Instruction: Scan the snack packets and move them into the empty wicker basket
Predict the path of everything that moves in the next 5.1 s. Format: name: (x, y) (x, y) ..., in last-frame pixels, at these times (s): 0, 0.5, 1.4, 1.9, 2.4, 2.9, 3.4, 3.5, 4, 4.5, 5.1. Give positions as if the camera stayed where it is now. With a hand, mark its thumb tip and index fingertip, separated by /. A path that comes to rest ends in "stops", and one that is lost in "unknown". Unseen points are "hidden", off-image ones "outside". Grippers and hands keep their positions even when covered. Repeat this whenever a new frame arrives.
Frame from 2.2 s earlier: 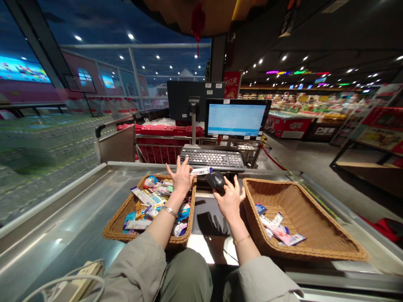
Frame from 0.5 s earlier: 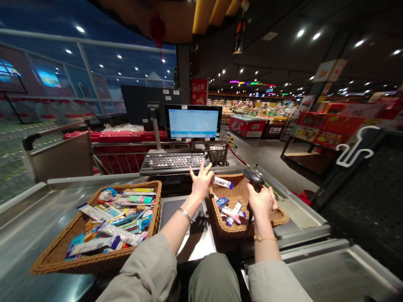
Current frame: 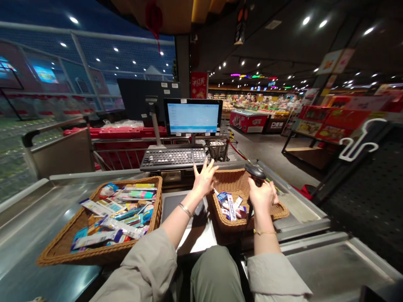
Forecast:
black handheld barcode scanner: (255, 171) (225, 167) (189, 173) (190, 174) (189, 175) (186, 175) (183, 176) (182, 176) (180, 178) stops
white and blue snack packet: hidden hidden hidden hidden (145, 193) (143, 188) (158, 175) (162, 174) (165, 174) stops
left hand: (214, 181)/(220, 168) (191, 181)/(191, 167) (139, 187)/(137, 186) (140, 187)/(136, 192) (142, 193)/(137, 195) (136, 189)/(134, 190) (149, 178)/(149, 178) (153, 177)/(152, 177) (159, 175)/(158, 175) stops
right hand: (250, 178)/(253, 181) (221, 173)/(225, 174) (187, 179)/(191, 180) (187, 181)/(191, 182) (187, 182)/(191, 182) (185, 183)/(188, 184) (182, 183)/(185, 183) (181, 184)/(184, 184) (180, 186)/(183, 185) stops

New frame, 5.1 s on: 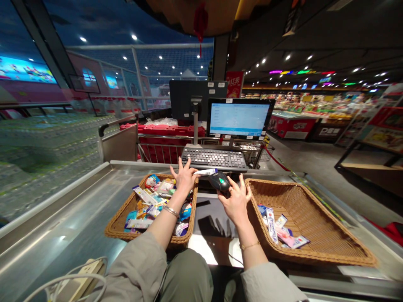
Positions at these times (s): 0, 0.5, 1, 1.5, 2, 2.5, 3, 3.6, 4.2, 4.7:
black handheld barcode scanner: (219, 182) (226, 179) (248, 179) (269, 181) (299, 187) (315, 194) (294, 186) (251, 176) (230, 176) (229, 178)
white and blue snack packet: (206, 172) (206, 172) (218, 174) (233, 177) (253, 185) (265, 218) stops
left hand: (199, 174)/(198, 173) (200, 174)/(199, 173) (209, 175)/(208, 174) (225, 177)/(224, 175) (245, 183)/(244, 181) (262, 196)/(268, 182) (246, 190)/(245, 176) (208, 186)/(206, 175) (179, 187)/(176, 182) (176, 196)/(174, 189)
right hand: (220, 191)/(221, 189) (226, 189)/(228, 188) (246, 187)/(248, 188) (265, 191)/(267, 192) (293, 195)/(294, 197) (308, 201)/(307, 205) (289, 194)/(290, 196) (248, 183)/(250, 186) (229, 183)/(230, 183) (228, 185)/(230, 186)

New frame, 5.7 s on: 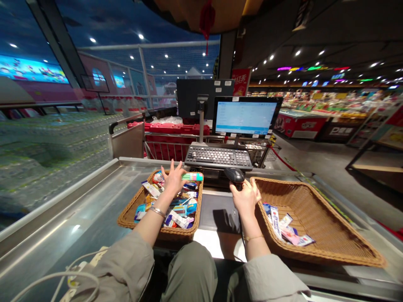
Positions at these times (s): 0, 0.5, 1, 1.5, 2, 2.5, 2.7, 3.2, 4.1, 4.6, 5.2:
black handheld barcode scanner: (234, 176) (231, 175) (229, 178) (228, 178) (227, 179) (228, 180) (229, 179) (254, 178) (315, 190) (339, 197) (337, 196)
green and pink snack packet: (192, 177) (201, 175) (208, 175) (209, 175) (210, 173) (213, 172) (213, 172) (222, 174) (260, 188) (279, 197) (284, 224)
left hand: (187, 179)/(186, 175) (195, 179)/(195, 174) (203, 178)/(202, 173) (206, 178)/(205, 173) (207, 178)/(207, 172) (208, 176)/(208, 171) (209, 176)/(208, 171) (216, 176)/(216, 171) (253, 189)/(256, 181) (273, 194)/(279, 188) (274, 193)/(276, 184)
right hand: (233, 183)/(234, 183) (231, 183)/(232, 183) (229, 185)/(231, 183) (228, 186)/(229, 186) (228, 187)/(229, 186) (229, 189)/(229, 186) (230, 189)/(230, 186) (253, 186)/(254, 186) (307, 197)/(309, 199) (330, 204)/(331, 207) (329, 204)/(330, 206)

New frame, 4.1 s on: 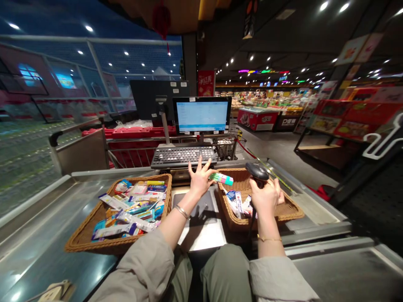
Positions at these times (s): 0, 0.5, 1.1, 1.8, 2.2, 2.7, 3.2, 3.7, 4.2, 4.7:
black handheld barcode scanner: (257, 172) (272, 174) (271, 173) (222, 164) (203, 169) (197, 172) stops
green and pink snack packet: (223, 179) (239, 183) (244, 206) stops
left hand: (215, 181)/(216, 173) (230, 182)/(234, 176) (231, 181)/(232, 173) (193, 183)/(191, 172) (164, 187)/(162, 178) (155, 198)/(153, 198) (145, 194)/(146, 195) (145, 195)/(142, 194) (147, 193)/(148, 195) (146, 196)/(147, 195)
right hand: (251, 179)/(254, 180) (266, 181)/(269, 183) (265, 181)/(268, 183) (218, 172)/(222, 174) (201, 176)/(204, 176) (196, 180)/(199, 180) stops

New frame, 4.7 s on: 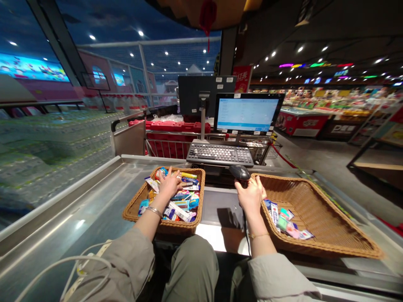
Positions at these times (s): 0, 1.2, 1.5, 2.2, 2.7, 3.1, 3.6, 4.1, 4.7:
black handheld barcode scanner: (239, 173) (239, 174) (235, 175) (234, 177) (235, 177) (236, 177) (260, 177) (292, 182) (313, 190)
thin brown and white snack stick: (183, 184) (207, 171) (212, 170) (217, 170) (217, 170) (219, 169) (229, 172) (247, 177) (273, 196)
left hand: (181, 185)/(181, 184) (202, 172)/(203, 173) (208, 171)/(208, 172) (213, 171)/(213, 171) (213, 171)/(213, 171) (215, 171)/(215, 171) (224, 173)/(224, 172) (243, 177)/(242, 176) (266, 185)/(276, 180)
right hand: (238, 181)/(240, 181) (239, 181)/(239, 181) (236, 183)/(237, 182) (236, 185)/(237, 185) (235, 186)/(236, 185) (237, 186)/(238, 184) (260, 185)/(260, 184) (288, 192)/(289, 194) (306, 195)/(306, 200)

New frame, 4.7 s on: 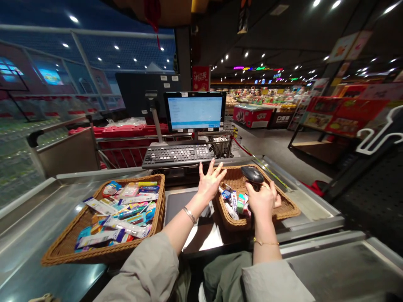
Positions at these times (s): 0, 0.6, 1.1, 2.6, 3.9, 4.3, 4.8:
black handheld barcode scanner: (253, 175) (237, 172) (215, 172) (196, 177) (187, 179) stops
white and blue snack packet: hidden hidden hidden (146, 198) (166, 173) (174, 172) (177, 172)
left hand: (219, 179)/(227, 173) (201, 183)/(201, 172) (169, 184)/(169, 174) (140, 200)/(138, 198) (156, 179)/(156, 176) (165, 178)/(165, 175) (167, 177)/(167, 174)
right hand: (247, 182)/(250, 185) (233, 181)/(236, 182) (212, 181)/(215, 182) (194, 184)/(198, 184) (188, 188)/(190, 187) stops

